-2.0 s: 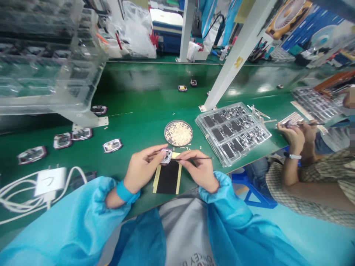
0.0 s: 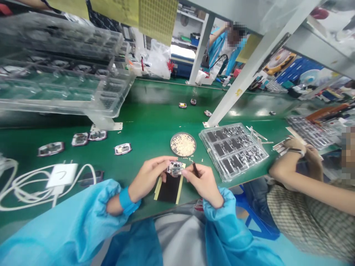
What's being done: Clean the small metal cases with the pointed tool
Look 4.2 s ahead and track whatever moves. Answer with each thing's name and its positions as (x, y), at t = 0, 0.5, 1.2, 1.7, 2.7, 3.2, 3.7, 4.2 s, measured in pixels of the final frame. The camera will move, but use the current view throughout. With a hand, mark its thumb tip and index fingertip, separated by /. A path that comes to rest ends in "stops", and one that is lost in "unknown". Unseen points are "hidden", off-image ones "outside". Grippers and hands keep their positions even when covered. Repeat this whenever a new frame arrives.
black pointed tweezers: (196, 171) (193, 167) (192, 166) (192, 165) (190, 165) (188, 167) (190, 169) (186, 171)
small purple metal case: (176, 168) (177, 165) (178, 164) (179, 164) (182, 165) (181, 168) (178, 166) (174, 166)
left hand: (172, 161)/(177, 160) (175, 166)/(179, 158) (176, 170)/(178, 158) (177, 172)/(179, 159) (177, 172)/(181, 163) (174, 173)/(179, 168) (173, 171)/(179, 165) (170, 172)/(178, 163)
right hand: (183, 170)/(184, 174) (182, 168)/(182, 173) (182, 167)/(183, 172) (182, 168)/(183, 173) (177, 166)/(181, 170) (175, 169)/(179, 174) (179, 171)/(179, 168) (175, 173)/(176, 169)

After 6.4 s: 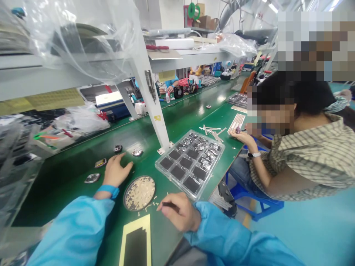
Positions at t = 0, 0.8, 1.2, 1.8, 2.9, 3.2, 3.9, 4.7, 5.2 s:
black pointed tweezers: (169, 206) (159, 201) (163, 202) (164, 199) (152, 202) (156, 205) (157, 202) (150, 208) (150, 216)
small purple metal case: (137, 153) (134, 154) (133, 155) (122, 161) (108, 259) (106, 259) (114, 250) stops
right hand: (161, 209)/(157, 210) (151, 206)/(154, 202) (152, 210)/(154, 203) (155, 203)/(159, 207) (145, 211)/(149, 214) (147, 212)/(148, 211) (145, 212)/(146, 209) (142, 217)/(145, 215) (141, 227)/(139, 227)

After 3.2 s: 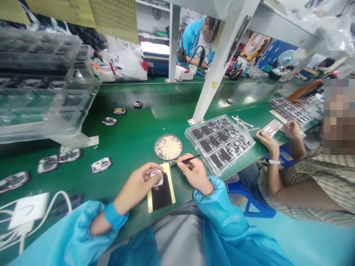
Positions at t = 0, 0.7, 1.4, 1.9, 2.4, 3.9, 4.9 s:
black pointed tweezers: (186, 160) (189, 158) (179, 161) (182, 166) (182, 167) hidden (182, 168)
small purple metal case: (157, 177) (156, 177) (157, 176) (157, 176) (157, 176) hidden (174, 185)
small screen module: hidden hidden hidden hidden hidden (238, 150) (171, 170)
right hand: (178, 162)/(177, 162) (179, 161)/(178, 160) (172, 164)/(173, 164) (172, 171)/(172, 169) (173, 172)/(172, 170) (237, 151)/(241, 155) (173, 176)/(172, 164)

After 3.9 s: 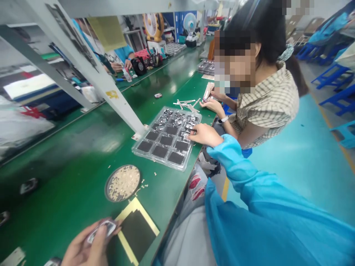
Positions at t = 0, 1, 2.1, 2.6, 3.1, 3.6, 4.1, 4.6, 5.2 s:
black pointed tweezers: hidden (137, 202) (142, 199) (139, 199) (134, 208) (135, 199) (135, 197) (138, 194) (137, 198)
small purple metal case: hidden (132, 231) (119, 224) (117, 227) (117, 224) (120, 218) (122, 216) (121, 215) (125, 219)
small screen module: (189, 134) (127, 214) (126, 213) (131, 220) (119, 226) (121, 219) (123, 217) (122, 216) hidden
right hand: (188, 137)/(194, 137) (128, 221)/(125, 207) (130, 211)/(138, 211) (132, 219)/(140, 213) (122, 228)/(132, 224) (122, 218)/(133, 216) (121, 218)/(134, 215) (122, 216)/(136, 206) (119, 225)/(130, 209)

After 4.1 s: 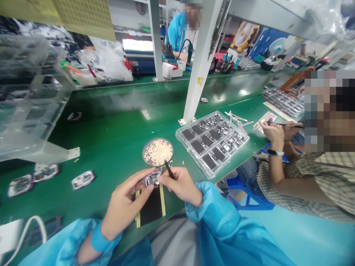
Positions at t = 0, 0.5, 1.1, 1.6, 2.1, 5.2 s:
right hand: (156, 180)/(161, 184) (156, 179)/(165, 178) (151, 184)/(159, 177) stops

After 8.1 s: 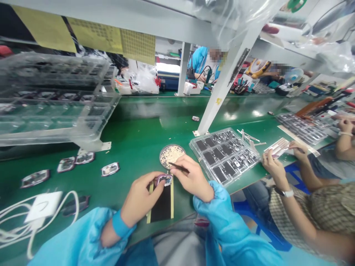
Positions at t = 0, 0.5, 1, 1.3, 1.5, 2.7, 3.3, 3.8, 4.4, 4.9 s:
black pointed tweezers: (179, 168) (178, 180) (187, 161) (190, 172) (191, 178) (198, 171) (184, 170) (182, 170) (183, 181) (181, 182)
small purple metal case: (163, 180) (161, 184) (165, 182) (164, 181) (166, 183) (148, 122) stops
small purple metal case: (195, 118) (195, 118) (195, 118) (195, 118) (195, 118) (166, 129) (161, 178) (163, 184) stops
left hand: (163, 180)/(165, 176) (165, 183)/(167, 181) (165, 181)/(166, 179) (165, 180)/(166, 180) (168, 183)/(169, 182) (181, 135)/(176, 129) (165, 176)/(162, 173) (163, 178)/(162, 175) (164, 175)/(163, 172) (163, 176)/(162, 172)
right hand: (172, 171)/(171, 170) (169, 183)/(169, 180) (181, 163)/(179, 165) (168, 187)/(168, 178) (182, 178)/(181, 178) (191, 171)/(189, 174) (174, 176)/(175, 174) (172, 176)/(172, 174) (171, 181)/(171, 179) (171, 183)/(169, 180)

